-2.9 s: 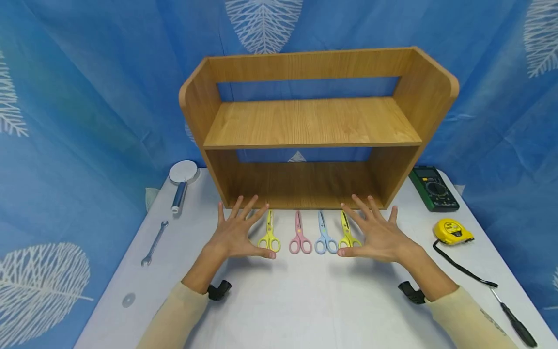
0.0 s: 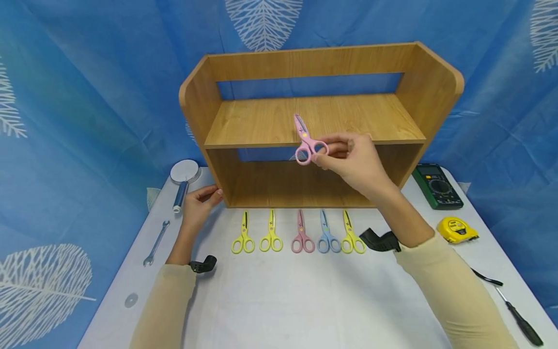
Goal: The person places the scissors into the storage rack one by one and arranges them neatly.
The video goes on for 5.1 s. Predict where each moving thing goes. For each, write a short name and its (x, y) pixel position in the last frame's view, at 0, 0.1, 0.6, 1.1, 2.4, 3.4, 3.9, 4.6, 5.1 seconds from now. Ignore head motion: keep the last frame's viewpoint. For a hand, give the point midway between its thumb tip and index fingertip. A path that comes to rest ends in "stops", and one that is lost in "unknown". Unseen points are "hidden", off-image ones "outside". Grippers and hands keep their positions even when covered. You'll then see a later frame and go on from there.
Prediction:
pink scissors: (307, 142) (292, 134) (246, 117) (235, 125) stops
yellow scissors: (350, 235) (350, 235) (350, 235) (350, 235) (350, 235) (356, 231) (349, 208) (282, 120) (264, 120)
right hand: (316, 150) (301, 140) (249, 120) (237, 131) (358, 216) (363, 239) (359, 217) (287, 125) (267, 122)

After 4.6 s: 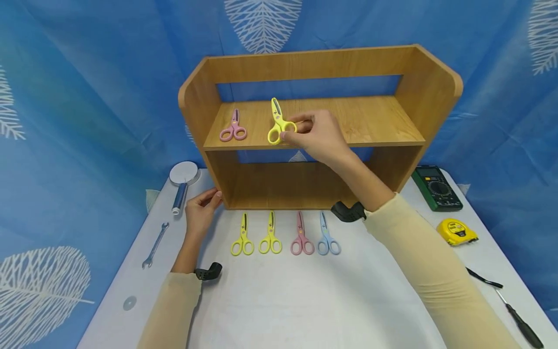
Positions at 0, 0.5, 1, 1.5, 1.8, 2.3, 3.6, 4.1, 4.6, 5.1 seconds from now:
yellow scissors: (280, 123) (262, 123) stops
blue scissors: (327, 237) (327, 237) (327, 237) (327, 237) (327, 237) (327, 237) (333, 233) (327, 191) (304, 120) (290, 123)
right hand: (286, 128) (265, 124) (262, 131) (291, 144) (320, 172) (342, 218) (340, 240) (339, 203) (311, 126) (294, 127)

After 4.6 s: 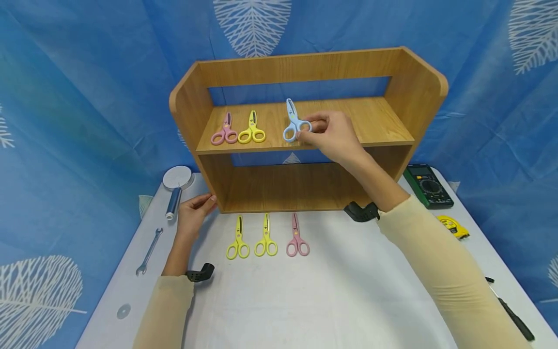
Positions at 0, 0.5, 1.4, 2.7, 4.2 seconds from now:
blue scissors: (295, 122) (282, 125) stops
pink scissors: (296, 238) (296, 238) (296, 238) (297, 239) (320, 131)
right hand: (302, 128) (286, 129) (318, 156) (302, 247) (328, 140)

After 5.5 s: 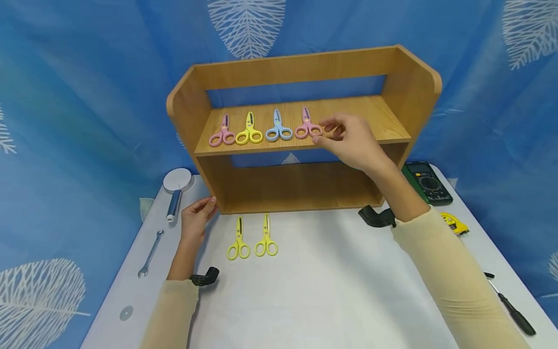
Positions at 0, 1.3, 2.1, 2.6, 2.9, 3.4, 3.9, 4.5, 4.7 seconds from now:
yellow scissors: (266, 238) (266, 238) (271, 235) (288, 213) (321, 151) (340, 119) (335, 122) stops
right hand: (320, 133) (272, 245) (276, 242) (298, 221) (332, 163) (349, 119) (344, 123) (313, 176) (286, 203)

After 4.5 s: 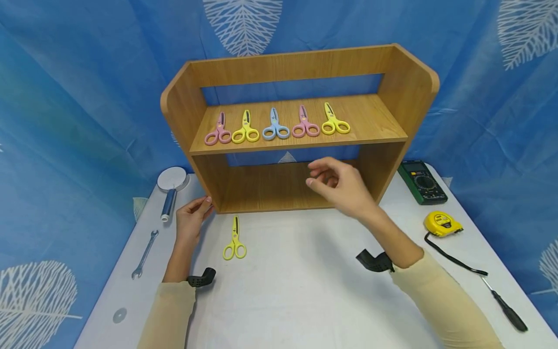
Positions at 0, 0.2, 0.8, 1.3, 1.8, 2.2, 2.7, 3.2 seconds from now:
yellow scissors: (235, 241) (235, 241) (235, 241) (235, 241) (254, 232) (304, 179) (368, 111) (365, 117)
right hand: (310, 175) (284, 202) (241, 245) (240, 251) (263, 237) (318, 187) (379, 115) (378, 113)

